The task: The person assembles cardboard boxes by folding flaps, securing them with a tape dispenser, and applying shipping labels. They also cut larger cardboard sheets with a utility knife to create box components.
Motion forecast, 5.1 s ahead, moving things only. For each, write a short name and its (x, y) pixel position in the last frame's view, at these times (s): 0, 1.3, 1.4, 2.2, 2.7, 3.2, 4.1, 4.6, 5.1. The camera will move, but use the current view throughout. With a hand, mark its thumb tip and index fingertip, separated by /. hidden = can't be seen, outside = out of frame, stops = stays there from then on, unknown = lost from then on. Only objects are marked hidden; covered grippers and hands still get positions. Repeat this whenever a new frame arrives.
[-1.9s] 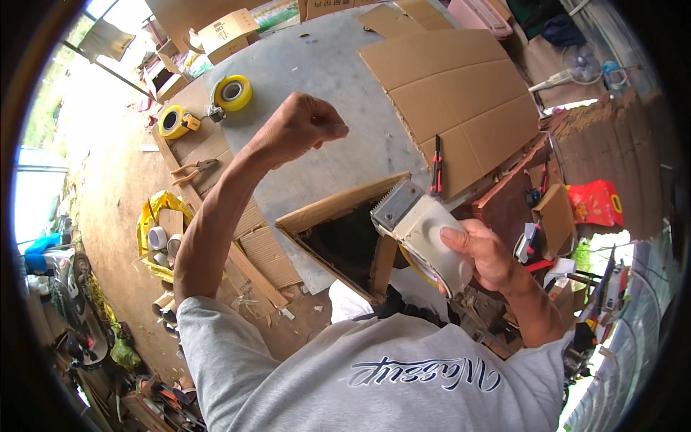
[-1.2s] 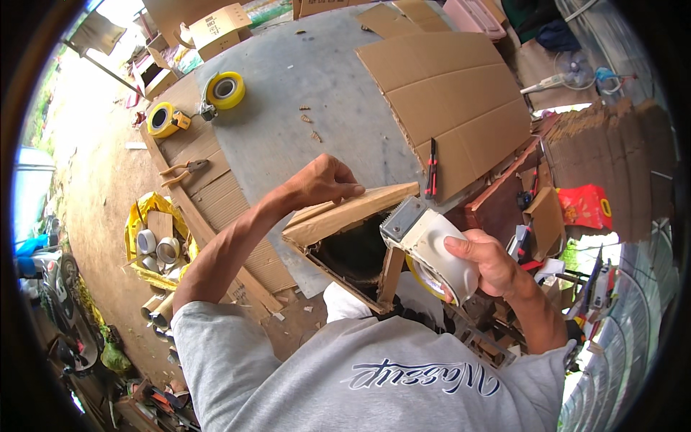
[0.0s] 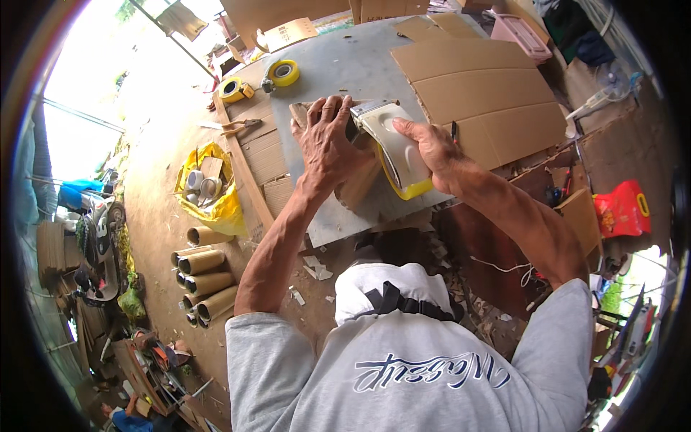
triangular cardboard box: (348, 157) (366, 156) (369, 153) (370, 149) (371, 147) (367, 150) (345, 144) (353, 163) (353, 163)
white tape dispenser: (394, 149) (396, 214) (392, 210) (383, 216) (380, 214) (397, 206) (456, 195) (425, 151) (407, 123)
left hand: (369, 144)/(349, 99) (362, 149)/(346, 100) (362, 148)/(346, 99) (378, 137)/(351, 95) (375, 144)/(353, 97) (366, 154)/(359, 98) (372, 163)/(392, 143) (383, 100)/(394, 75) (389, 81)/(390, 81)
right hand: (397, 116)/(388, 134) (407, 202)/(390, 208) (401, 197)/(387, 207) (397, 204)/(380, 206) (388, 191)/(372, 199) (389, 173)/(378, 189) (468, 188)/(457, 194) (431, 171)/(445, 152) (416, 126)/(425, 132)

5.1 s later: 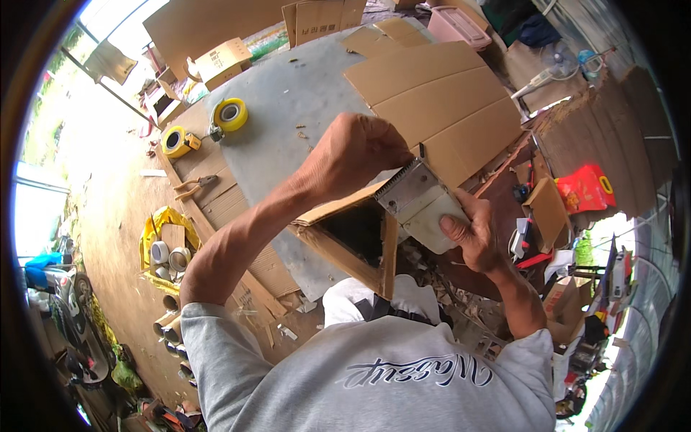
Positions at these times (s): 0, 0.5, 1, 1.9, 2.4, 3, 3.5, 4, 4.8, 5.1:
triangular cardboard box: (351, 238) (351, 238) (348, 232) (358, 241) (377, 256) (376, 247) (372, 234) (353, 229) (351, 229) (335, 243)
white tape dispenser: (423, 207) (428, 211) (427, 238) (409, 237) (437, 267) (426, 274) (398, 265) (413, 262) (408, 249) (393, 257)
left hand: (399, 159)/(398, 157) (326, 129)/(321, 135) (344, 195)/(335, 202) (380, 243)/(345, 197) (387, 241)/(356, 202) (382, 245)/(354, 202) (384, 250)/(355, 204) (362, 219)/(344, 194) (354, 218)/(340, 181) (353, 225)/(333, 189)
right hand: (441, 220)/(436, 208) (444, 193)/(428, 222) (436, 217)/(425, 245) (417, 214)/(405, 234) (449, 250)/(430, 261) (439, 261)/(419, 271) (406, 248)/(392, 261) (409, 240)/(398, 251) (396, 235)/(388, 241) (393, 236)/(373, 237)

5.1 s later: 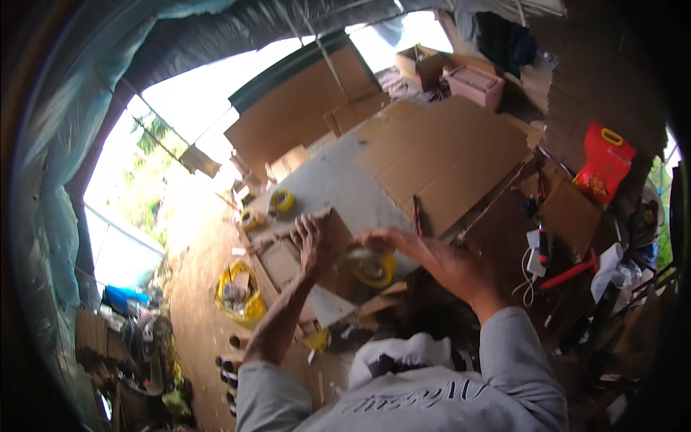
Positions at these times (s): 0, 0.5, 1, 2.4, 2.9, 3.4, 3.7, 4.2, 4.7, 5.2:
triangular cardboard box: (327, 251) (344, 240) (321, 242) (309, 237) (328, 250) (315, 244) (313, 244) (325, 249) stops
white tape dispenser: (370, 265) (384, 295) (423, 246) (350, 221) (370, 235) (363, 234) (357, 238) (378, 259) (378, 285) (357, 287)
left hand: (338, 237)/(316, 208) (348, 225)/(331, 201) (338, 263)/(351, 254) (301, 198)/(299, 203) (326, 232)/(323, 240) (300, 226)/(292, 213) (341, 251)/(309, 217) (341, 249)/(313, 215) (333, 253)/(313, 211) (331, 255)/(313, 212)
right hand: (365, 244)/(354, 247) (367, 255)/(366, 261) (431, 251)/(435, 246) (347, 204)/(358, 226) (368, 217)/(377, 241) (360, 215)/(367, 239) (353, 217)/(357, 240) (381, 239)/(378, 261) (386, 273)/(377, 289) (366, 275)/(358, 288)

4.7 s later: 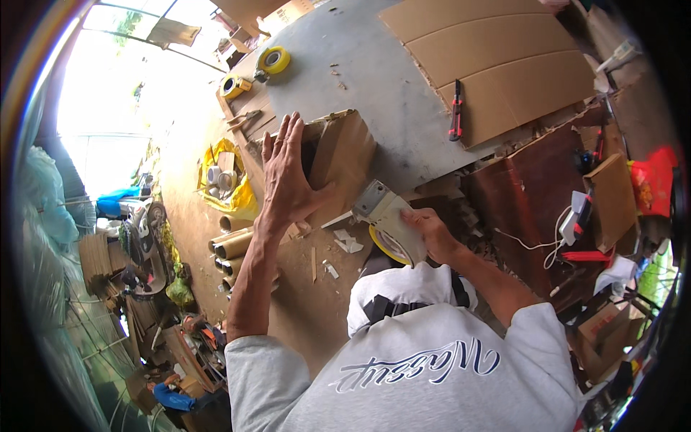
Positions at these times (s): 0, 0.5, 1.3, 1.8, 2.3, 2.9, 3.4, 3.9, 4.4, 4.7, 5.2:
triangular cardboard box: (327, 167) (323, 165) (329, 165) (325, 156) (317, 167) (426, 176) (363, 162) (357, 166) stops
white tape dispenser: (391, 224) (360, 211) (396, 205) (398, 238) (455, 235) (464, 282) (449, 243) (399, 218) (411, 233) (408, 237) (406, 185)
left hand: (332, 181)/(302, 119) (330, 182)/(302, 119) (342, 165)/(308, 121) (347, 136)/(318, 112) (269, 143)/(263, 126) (504, 181)/(506, 163) (418, 148)/(425, 134) (382, 183)/(389, 189) (396, 198)/(403, 214) (396, 203)/(398, 214) (390, 139)/(391, 142)
right hand: (404, 211)/(388, 226) (373, 199)/(361, 211) (371, 181)/(373, 194) (393, 230)/(398, 234) (461, 228)/(455, 238) (482, 272)/(471, 271) (458, 244)/(450, 248) (403, 223)/(412, 224) (416, 239)/(425, 241) (415, 239)/(421, 245) (414, 182)/(418, 196)

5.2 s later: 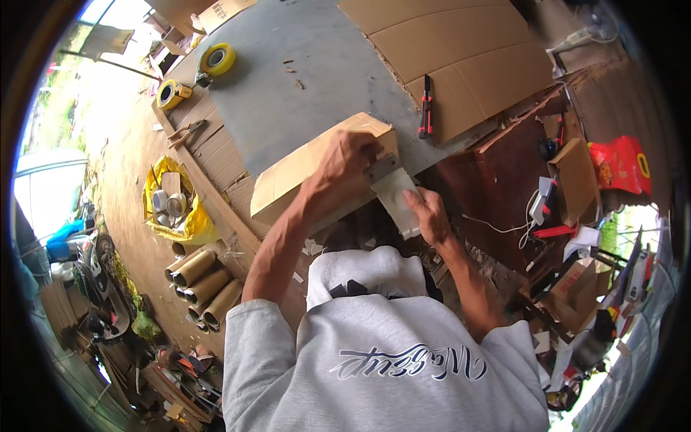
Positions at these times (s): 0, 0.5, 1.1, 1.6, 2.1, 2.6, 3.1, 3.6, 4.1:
triangular cardboard box: (321, 175) (321, 175) (328, 173) (329, 179) (334, 176) (335, 172) (312, 147) (311, 152) (330, 177)
white tape dispenser: (396, 197) (398, 194) (389, 183) (389, 184) (401, 205) (410, 225) (394, 189) (380, 175) (390, 190)
left hand: (374, 149)/(374, 151) (357, 113)/(352, 118) (348, 129)/(341, 130) (361, 158)/(365, 129) (358, 154)/(359, 131) (343, 139)/(343, 127) (318, 91)/(308, 97) (320, 103)/(304, 113) (338, 154)/(329, 145)
right hand: (408, 195)/(407, 205) (412, 191)/(404, 202) (399, 180)/(394, 187) (400, 181)/(396, 190) (414, 201)/(409, 213) (423, 225)/(418, 233) (406, 188)/(403, 199) (390, 172)/(387, 185) (401, 190)/(397, 199)

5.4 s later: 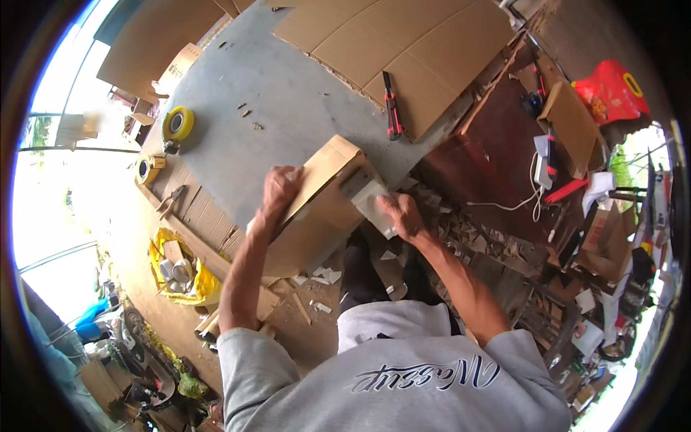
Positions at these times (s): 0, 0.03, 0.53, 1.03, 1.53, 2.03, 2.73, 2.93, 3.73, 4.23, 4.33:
triangular cardboard box: (315, 203) (319, 205) (332, 214) (316, 208) (276, 169) (320, 199) (321, 203) (314, 197) (304, 196) (314, 193) (310, 185)
white tape dispenser: (371, 203) (377, 204) (404, 241) (408, 243) (347, 180) (384, 200) (386, 212) (383, 205) (409, 200) (499, 148) (505, 148)
left hand: (297, 160)/(289, 167) (303, 166)/(298, 174) (316, 189)/(302, 199) (290, 162)/(278, 180) (254, 123)/(248, 139) (336, 179)/(333, 143) (338, 178)/(352, 149) (342, 185)/(363, 165) (346, 227)/(356, 216) (293, 231)/(270, 207) (290, 225)/(272, 198)
right hand: (380, 196)/(381, 207) (383, 198)/(385, 209) (418, 241)/(419, 247) (420, 243)/(421, 251) (359, 174)/(364, 184) (395, 194)/(402, 210) (390, 202)/(396, 218) (384, 190)/(389, 207) (415, 201)/(426, 203) (515, 146)/(519, 143) (532, 154)/(532, 141)

